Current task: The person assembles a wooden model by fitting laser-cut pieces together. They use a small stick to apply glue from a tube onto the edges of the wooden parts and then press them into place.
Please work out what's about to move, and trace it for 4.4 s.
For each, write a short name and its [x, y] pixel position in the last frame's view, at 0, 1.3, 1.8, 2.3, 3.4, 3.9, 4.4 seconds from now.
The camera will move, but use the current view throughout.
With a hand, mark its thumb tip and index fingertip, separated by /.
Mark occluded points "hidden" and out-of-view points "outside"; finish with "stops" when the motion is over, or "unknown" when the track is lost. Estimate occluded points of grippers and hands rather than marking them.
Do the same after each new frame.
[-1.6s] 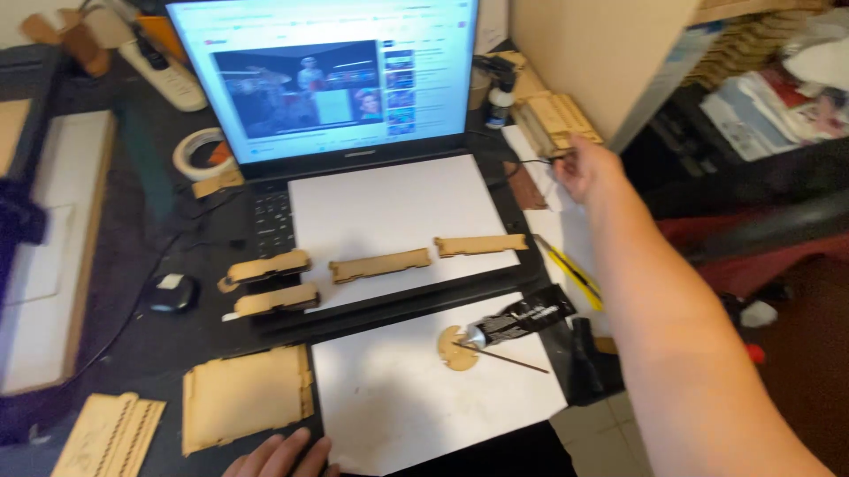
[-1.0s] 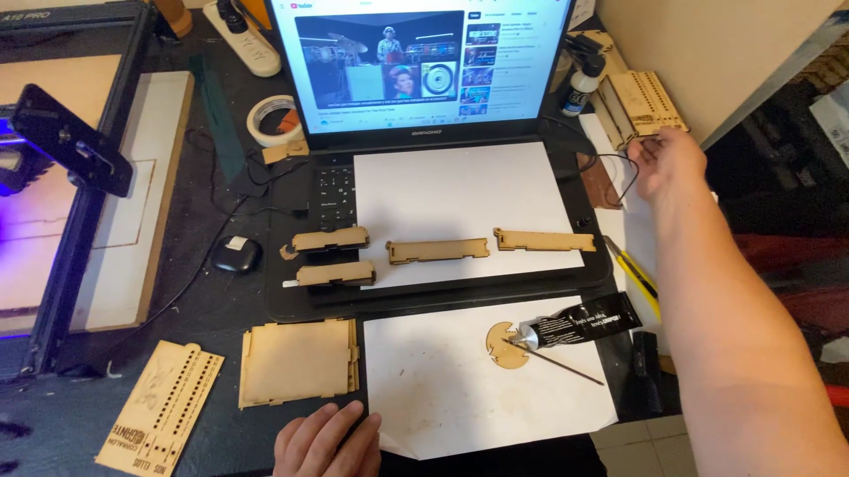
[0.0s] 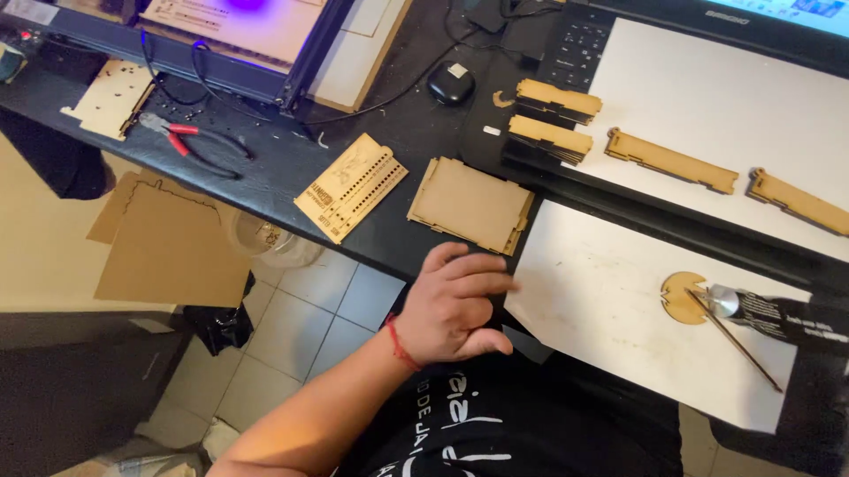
plain rectangular wooden panel: [471, 204] [601, 335] [644, 341] [649, 334] [643, 339] [586, 278] [590, 274]
left hand: [517, 349]/[481, 322] [567, 376]/[590, 331] [608, 337]/[609, 327] [619, 330]/[624, 321] [596, 346]/[588, 332] [568, 266]/[567, 203] [560, 253]/[571, 228]
right hand: [772, 419]/[769, 423] [665, 362]/[662, 342] [725, 381]/[707, 376] [728, 389]/[718, 392] [782, 393]/[756, 351] [657, 381]/[655, 354] outside

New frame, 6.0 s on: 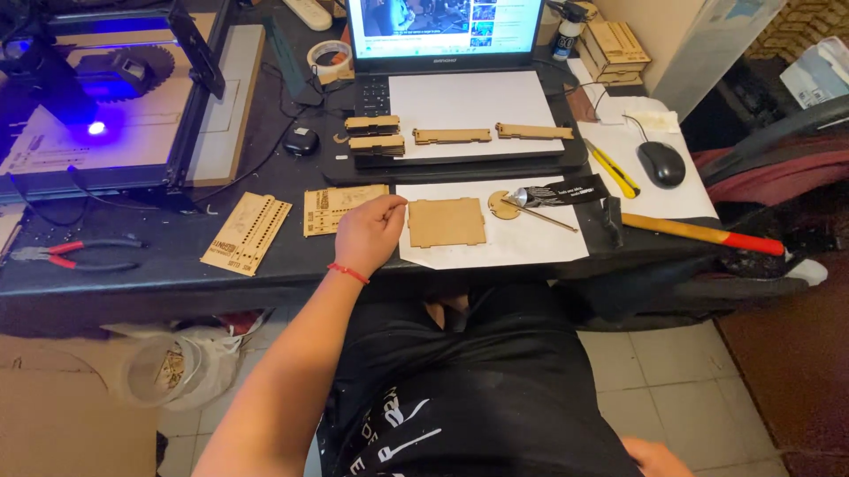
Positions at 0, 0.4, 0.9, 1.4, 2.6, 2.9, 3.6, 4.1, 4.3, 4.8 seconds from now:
left hand: [402, 208]/[405, 203] [402, 211]/[406, 206] [435, 243]/[433, 212] [427, 239]/[429, 211] [493, 204]/[488, 189] stops
right hand: [601, 457]/[586, 432] [576, 416]/[575, 413] [600, 418]/[621, 442] [579, 208]/[580, 201] [551, 207]/[554, 182] [547, 204]/[554, 182] [532, 210]/[534, 177] [532, 202]/[544, 164] [532, 211]/[535, 197] [543, 217]/[543, 212]

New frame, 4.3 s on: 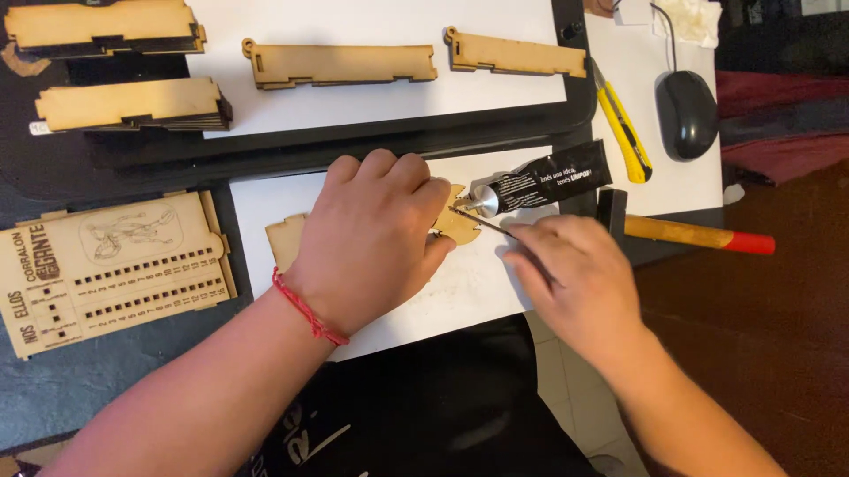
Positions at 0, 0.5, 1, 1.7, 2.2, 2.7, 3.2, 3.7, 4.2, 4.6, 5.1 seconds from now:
thin wooden glue stick: [508, 235] [511, 247] [522, 237] [508, 235] [506, 237] [512, 232] [520, 252] [512, 253] [502, 243] [501, 236] [502, 236]
left hand: [447, 242]/[425, 210] [451, 239]/[425, 207] [457, 249]/[437, 199] [376, 219]/[330, 228] [352, 335]/[339, 242] [423, 288]/[456, 183] [460, 271]/[521, 176] [469, 277]/[540, 182] [477, 278]/[515, 205] [448, 255]/[498, 198] [440, 240]/[497, 159]
right hand: [510, 252]/[516, 224] [525, 261]/[524, 247] [549, 256]/[547, 251] [526, 253]/[537, 244] [523, 256]/[535, 245] [530, 254]/[536, 244] [540, 271]/[539, 264] [524, 270]/[522, 265] [512, 260]/[513, 256] [513, 255]/[509, 250] [518, 255]/[506, 241]

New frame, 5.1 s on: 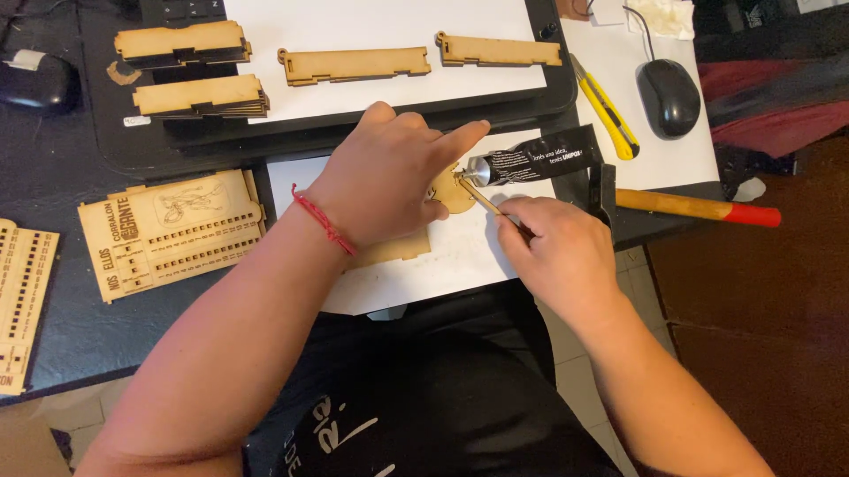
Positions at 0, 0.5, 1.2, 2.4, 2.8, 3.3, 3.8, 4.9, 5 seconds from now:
thin wooden glue stick: [499, 212] [493, 211] [502, 204] [513, 194] [513, 194] [522, 190] [525, 187] [613, 368] [607, 363]
long notched wooden strip: [500, 49] [500, 49] [500, 49] [500, 49] [500, 49] [509, 52] [443, 47] [452, 349] [453, 350]
left hand: [439, 211]/[481, 133] [443, 213]/[479, 125] [433, 216]/[472, 111] [427, 106]/[413, 132] [453, 79]/[433, 73] [477, 65]/[468, 52] [436, 107]/[434, 57] [421, 418]/[428, 398] [425, 416]/[433, 397]
right hand: [508, 219]/[499, 211] [502, 217]/[492, 204] [507, 222]/[502, 208] [513, 201]/[494, 190] [515, 204]/[497, 193] [526, 205]/[509, 196] [535, 202]/[511, 198] [636, 378]/[621, 358] [627, 372]/[617, 351]

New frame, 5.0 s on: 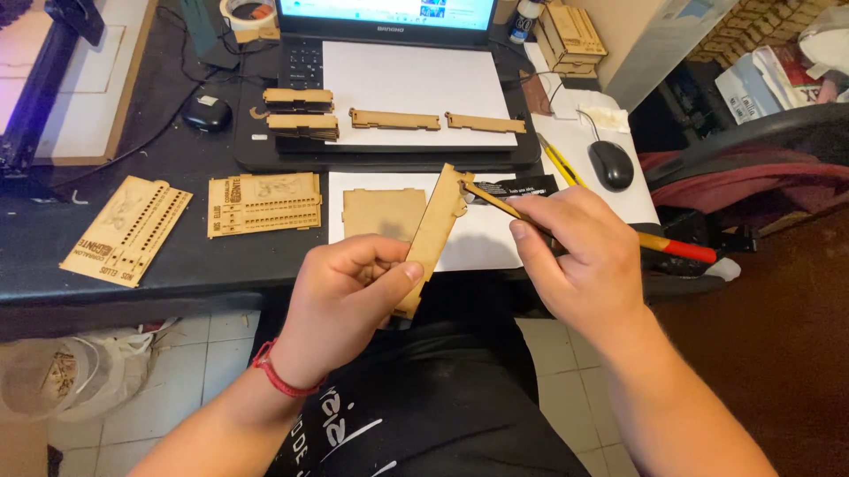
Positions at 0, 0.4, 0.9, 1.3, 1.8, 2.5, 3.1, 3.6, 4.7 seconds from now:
thin wooden glue stick: [507, 209] [507, 213] [517, 207] [511, 215] [505, 226] [512, 213] [526, 195] [487, 256] [484, 281]
long notched wooden strip: [431, 238] [433, 243] [435, 250] [434, 252] [435, 254] [436, 274] [442, 273] [433, 257] [433, 252]
left hand: [409, 270]/[416, 264] [420, 271]/[426, 270] [422, 276]/[427, 273] [419, 279]/[424, 278] [419, 282]/[424, 283] [418, 292]/[436, 296] [428, 296]/[442, 299] [421, 285]/[431, 281] [419, 281]/[432, 276]
right hand: [518, 216]/[510, 199] [519, 221]/[507, 208] [539, 221]/[519, 209] [536, 227]/[518, 224] [531, 232]/[517, 227] [524, 222]/[521, 210] [542, 203]/[537, 191] [507, 262]/[496, 247] [500, 286]/[491, 277]

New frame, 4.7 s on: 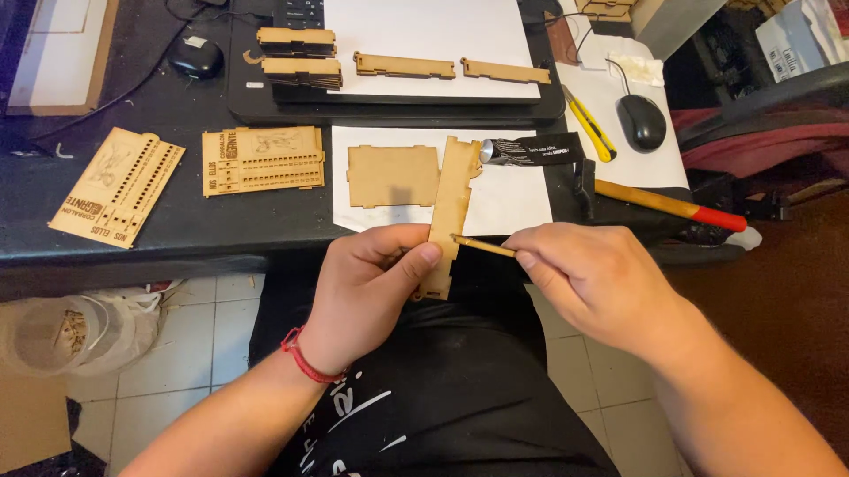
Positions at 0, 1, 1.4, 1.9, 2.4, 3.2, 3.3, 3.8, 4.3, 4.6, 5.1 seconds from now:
thin wooden glue stick: [504, 252] [505, 236] [500, 241] [518, 242] [526, 252] [541, 217] [544, 219] [535, 223] [545, 224] [533, 237] [545, 222]
long notched wooden strip: [448, 219] [451, 220] [454, 221] [459, 226] [466, 228] [472, 237] [470, 239] [471, 249] [472, 256] stops
left hand: [433, 251]/[447, 245] [433, 252]/[453, 246] [440, 251]/[459, 247] [445, 258]/[463, 253] [451, 262]/[467, 255] [456, 270]/[471, 266] [454, 269]/[469, 266] [453, 271]/[473, 273] [456, 279]/[478, 279] [457, 285]/[482, 286] [452, 282]/[475, 281]
right hand: [523, 258]/[512, 248] [515, 244]/[513, 233] [509, 245]/[508, 229] [529, 242]/[531, 234] [538, 251]/[542, 257] [552, 221]/[555, 218] [553, 224]/[556, 220] [542, 233]/[541, 217] [553, 228]/[549, 215] [542, 245]/[539, 230] [562, 225]/[561, 213]

